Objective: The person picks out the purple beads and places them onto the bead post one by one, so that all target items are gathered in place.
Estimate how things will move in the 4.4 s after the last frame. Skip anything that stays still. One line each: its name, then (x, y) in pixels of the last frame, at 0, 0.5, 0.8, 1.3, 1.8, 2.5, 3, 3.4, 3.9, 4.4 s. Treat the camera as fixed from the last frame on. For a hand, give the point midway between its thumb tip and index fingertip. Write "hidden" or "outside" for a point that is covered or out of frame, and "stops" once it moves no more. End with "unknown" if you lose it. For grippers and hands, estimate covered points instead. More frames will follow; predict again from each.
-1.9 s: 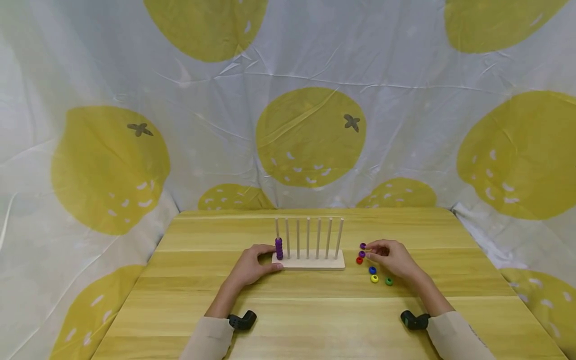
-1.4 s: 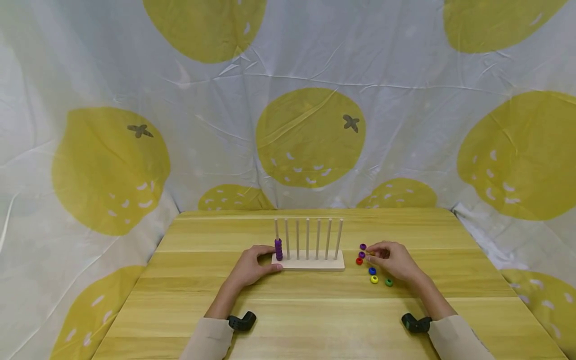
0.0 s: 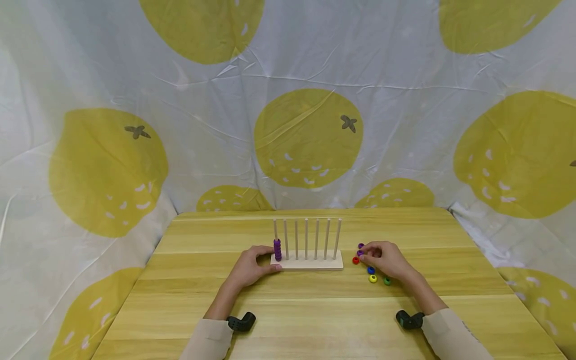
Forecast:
purple bead: (359, 253) (359, 237) (356, 228) (347, 213) (322, 209) (293, 213) (280, 216) (276, 216) (275, 219) (277, 238)
right hand: (355, 256) (354, 242) (352, 232) (341, 218) (317, 214) (286, 217) (274, 220) stops

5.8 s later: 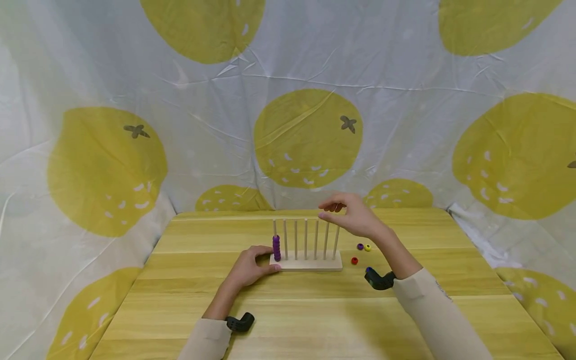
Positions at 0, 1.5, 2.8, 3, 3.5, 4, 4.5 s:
purple bead: (360, 247) (360, 247) (360, 246) (360, 245) (360, 242) (358, 229) (350, 215)
right hand: (313, 213) (358, 235) (354, 248) (354, 248) (354, 245) (352, 232) (344, 218)

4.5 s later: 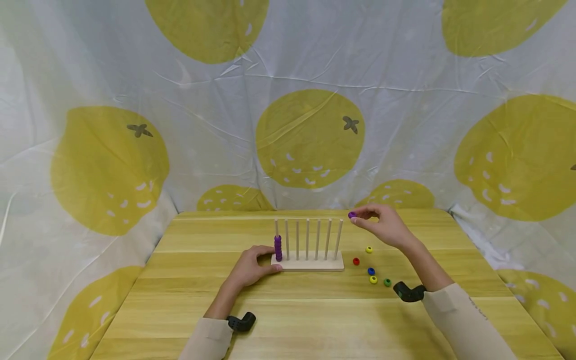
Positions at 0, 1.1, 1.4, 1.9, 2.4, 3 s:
purple bead: (352, 215) (311, 210) (298, 211) (281, 215) (275, 218) hidden
right hand: (346, 219) (303, 214) (291, 215) (275, 219) (268, 222) unknown

